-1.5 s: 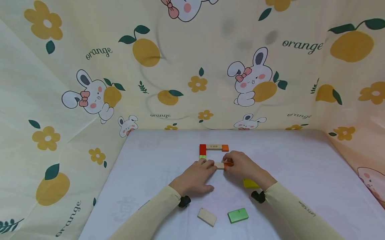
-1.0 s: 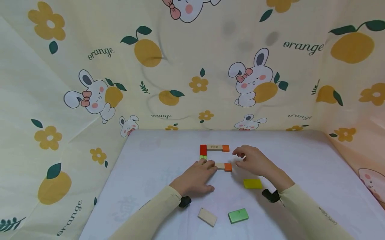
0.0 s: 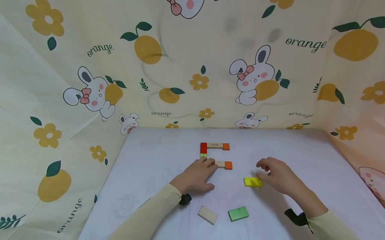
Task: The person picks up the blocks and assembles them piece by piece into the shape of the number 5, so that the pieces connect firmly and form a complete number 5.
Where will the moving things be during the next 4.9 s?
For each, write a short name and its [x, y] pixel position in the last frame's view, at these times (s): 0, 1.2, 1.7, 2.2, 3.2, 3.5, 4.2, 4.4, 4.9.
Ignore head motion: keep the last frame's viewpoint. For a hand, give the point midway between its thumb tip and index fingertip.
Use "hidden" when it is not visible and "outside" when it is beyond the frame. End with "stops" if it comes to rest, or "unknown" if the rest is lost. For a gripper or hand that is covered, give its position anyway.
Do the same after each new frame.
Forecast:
yellow rectangular block: [253, 181] [253, 181] [254, 180] [252, 178] [233, 174] [232, 175] stops
right hand: [259, 172] [252, 180] [256, 180] [252, 180] [235, 175] [233, 176] stops

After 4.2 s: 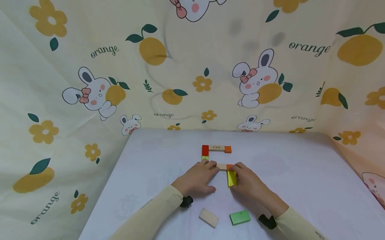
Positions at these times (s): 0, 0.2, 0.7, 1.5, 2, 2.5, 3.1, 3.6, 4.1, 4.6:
right hand: [233, 180] [233, 180] [233, 179] [235, 172] [234, 177] stops

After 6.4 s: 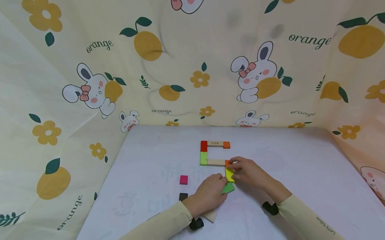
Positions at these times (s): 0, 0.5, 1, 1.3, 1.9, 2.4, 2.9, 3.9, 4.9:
plain wooden rectangular block: [210, 215] [210, 215] [210, 215] [210, 215] [209, 215] [209, 214] [209, 197] [212, 194] [210, 192]
left hand: [230, 188] [231, 189] [228, 186] [216, 203] [216, 214] [215, 214] [215, 197] [218, 195] [206, 178]
right hand: [232, 173] [233, 174] [237, 172] [236, 185] [234, 193] [234, 194] [235, 194] [234, 194] [233, 191]

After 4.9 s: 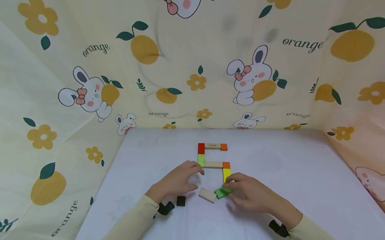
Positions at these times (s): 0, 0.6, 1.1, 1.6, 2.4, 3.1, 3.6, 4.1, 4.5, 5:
pink square block: hidden [181, 183] [182, 183] [182, 183] [188, 177] [197, 186] stops
left hand: [204, 181] [189, 184] [189, 185] [190, 184] [196, 178] [205, 186] [205, 188] [201, 183] [190, 192] [186, 205]
right hand: [230, 193] [224, 200] stops

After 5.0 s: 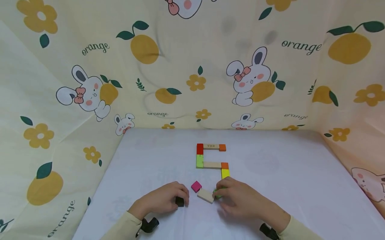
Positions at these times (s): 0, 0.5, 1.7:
black square block: [180, 201] [179, 200] [193, 174]
left hand: [185, 205] [185, 203] [201, 175]
right hand: [221, 201] [225, 194] [226, 194]

